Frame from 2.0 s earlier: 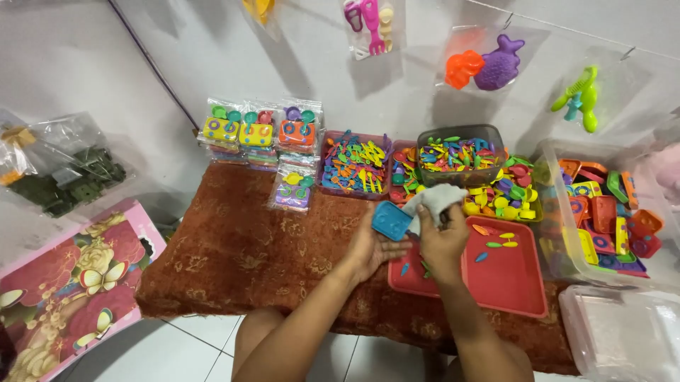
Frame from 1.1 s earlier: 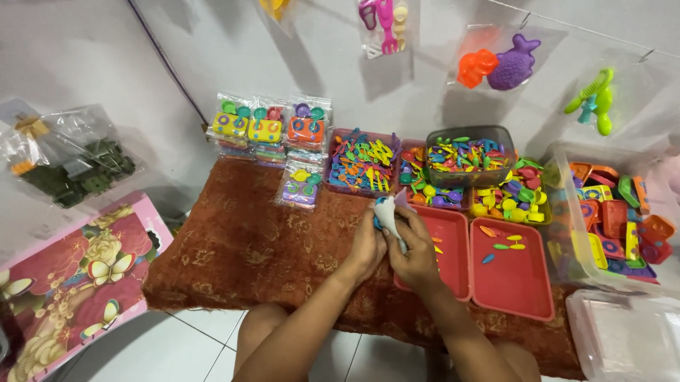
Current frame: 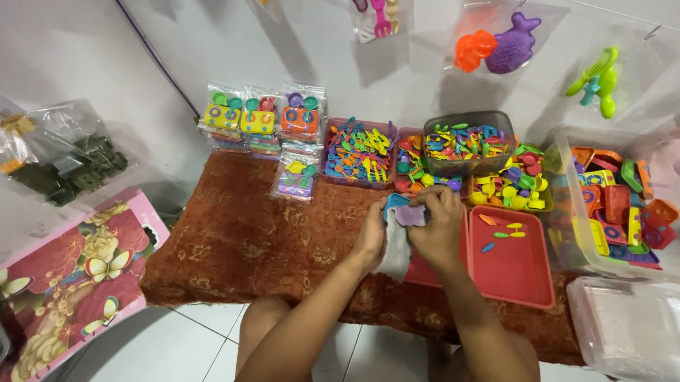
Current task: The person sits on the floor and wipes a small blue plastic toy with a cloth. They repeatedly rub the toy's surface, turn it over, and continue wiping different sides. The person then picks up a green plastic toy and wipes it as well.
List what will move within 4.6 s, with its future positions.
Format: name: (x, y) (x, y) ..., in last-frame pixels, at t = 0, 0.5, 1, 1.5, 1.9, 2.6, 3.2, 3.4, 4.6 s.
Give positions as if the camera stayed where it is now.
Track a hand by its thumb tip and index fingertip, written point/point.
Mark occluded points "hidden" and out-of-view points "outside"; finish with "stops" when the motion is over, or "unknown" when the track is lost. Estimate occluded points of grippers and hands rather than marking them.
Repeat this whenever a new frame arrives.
white and lilac wiping cloth: (398, 236) (387, 228) (410, 226) (400, 233) (405, 232) (411, 231) (415, 223) (411, 230) (419, 222)
left hand: (385, 195)/(399, 198) (376, 192)/(387, 178) (368, 189)/(390, 182) (377, 190)/(395, 192) (393, 206)/(411, 192) (396, 198)/(409, 202) (391, 191)/(400, 197) (389, 193)/(402, 190) (391, 209)/(406, 187)
right hand: (408, 216)/(411, 209) (380, 230)/(387, 207) (421, 207)/(411, 199) (393, 218)/(390, 208) (397, 224)/(400, 213) (405, 216)/(404, 207) (410, 214)/(407, 205) (398, 219)/(394, 212) (410, 211)/(409, 203)

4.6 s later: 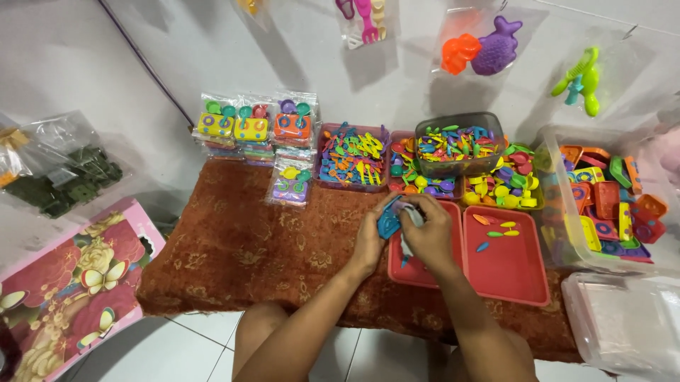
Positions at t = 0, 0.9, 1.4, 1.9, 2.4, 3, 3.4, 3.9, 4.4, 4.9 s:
white and lilac wiping cloth: (409, 224) (411, 229) (414, 222) (408, 220) (403, 233) (404, 224) (400, 229) (400, 230) (395, 233) (401, 231)
right hand: (400, 213)/(399, 205) (402, 217)/(404, 206) (404, 213)/(404, 204) (400, 216)/(396, 207) (391, 225)/(387, 216) (396, 218)/(393, 209) (391, 230)/(385, 221) (392, 227)/(385, 218) (385, 229)/(379, 220) (388, 223)/(389, 210)

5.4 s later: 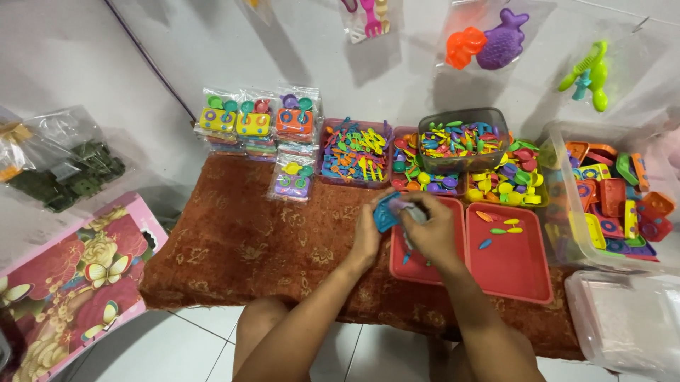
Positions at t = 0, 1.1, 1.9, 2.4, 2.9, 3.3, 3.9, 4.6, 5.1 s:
white and lilac wiping cloth: (408, 216) (409, 227) (405, 227) (410, 222) (406, 224) (404, 222) (395, 239) (398, 240) (401, 232)
right hand: (397, 215)/(397, 202) (401, 215)/(402, 205) (397, 220)/(396, 209) (400, 215)/(400, 204) (400, 224)/(393, 216) (400, 225)/(396, 216) (387, 235)/(383, 223) (386, 231)/(387, 219) (388, 224)/(392, 212)

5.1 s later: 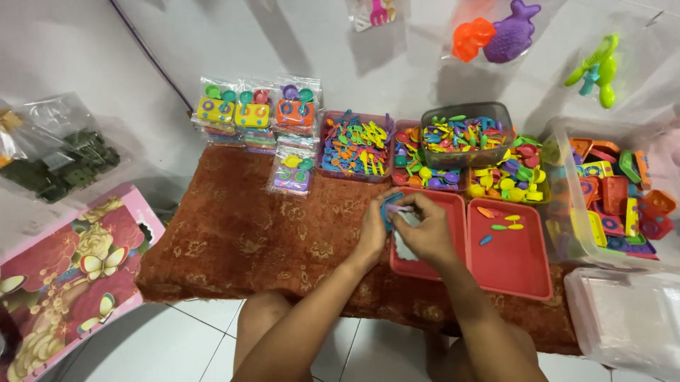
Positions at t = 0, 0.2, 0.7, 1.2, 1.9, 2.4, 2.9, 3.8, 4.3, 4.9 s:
small blue plastic toy stove: (388, 209) (389, 212) (386, 217) (392, 214) (384, 202) (388, 204) (382, 203) (380, 203) (373, 202) (371, 200)
white and lilac wiping cloth: (404, 227) (415, 220) (404, 221) (415, 212) (407, 200) (407, 200) (394, 213) (389, 209) stops
left hand: (382, 195)/(398, 190) (380, 193)/(396, 188) (383, 195)/(399, 188) (381, 200)/(397, 189) (375, 187)/(393, 179) (383, 187)/(401, 182) (371, 188)/(392, 183) (373, 189)/(394, 183) (367, 188)/(379, 183) (360, 181)/(378, 175)
right hand: (391, 219)/(395, 207) (405, 208)/(410, 198) (393, 216)/(396, 205) (404, 205)/(407, 197) (394, 201)/(404, 197) (415, 199)/(410, 198) (395, 208)/(389, 208) (402, 204)/(394, 202) (390, 208)/(388, 201) (395, 211)/(391, 204)

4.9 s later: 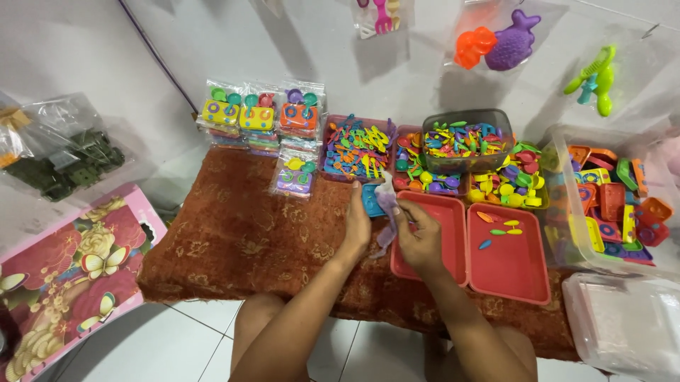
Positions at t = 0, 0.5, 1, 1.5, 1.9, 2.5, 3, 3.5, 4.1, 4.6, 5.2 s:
white and lilac wiping cloth: (387, 210) (383, 211) (383, 206) (395, 217) (390, 213) (393, 217) (388, 218) (387, 220) (386, 216) (382, 221) (389, 227)
left hand: (362, 182)/(381, 176) (359, 184)/(379, 182) (356, 185)/(380, 180) (368, 190)/(393, 182) (367, 188)/(392, 180) (365, 186)/(389, 177) (363, 188)/(390, 180) (352, 187)/(366, 186) (352, 180)/(378, 180) (355, 185)/(382, 179) (370, 189)/(395, 184)

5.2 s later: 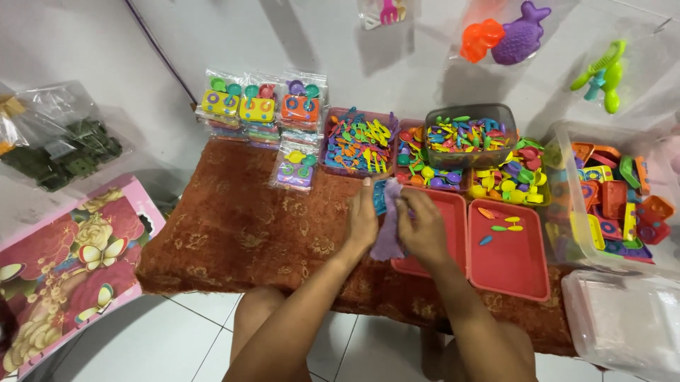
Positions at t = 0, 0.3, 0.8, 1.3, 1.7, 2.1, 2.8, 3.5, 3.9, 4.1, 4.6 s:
white and lilac wiping cloth: (390, 221) (394, 211) (387, 210) (384, 210) (382, 212) (393, 222) (391, 224) (382, 219) (401, 206) stops
left hand: (371, 181)/(396, 176) (364, 180)/(390, 174) (371, 173)/(385, 172) (369, 179)/(390, 187) (365, 171)/(378, 183) (371, 171)/(386, 179) (380, 185)/(406, 181) (373, 177)/(399, 179) (361, 170)/(375, 168) (369, 168)/(370, 176) (387, 187)/(399, 190)
right hand: (399, 203)/(397, 199) (407, 200)/(404, 193) (392, 209)/(395, 201) (390, 211)/(391, 205) (384, 216)/(385, 211) (408, 204)/(406, 199) (406, 203)/(403, 197) (386, 216)/(385, 213) (424, 192)/(422, 190) (428, 189)/(429, 186) (408, 195)/(398, 196)

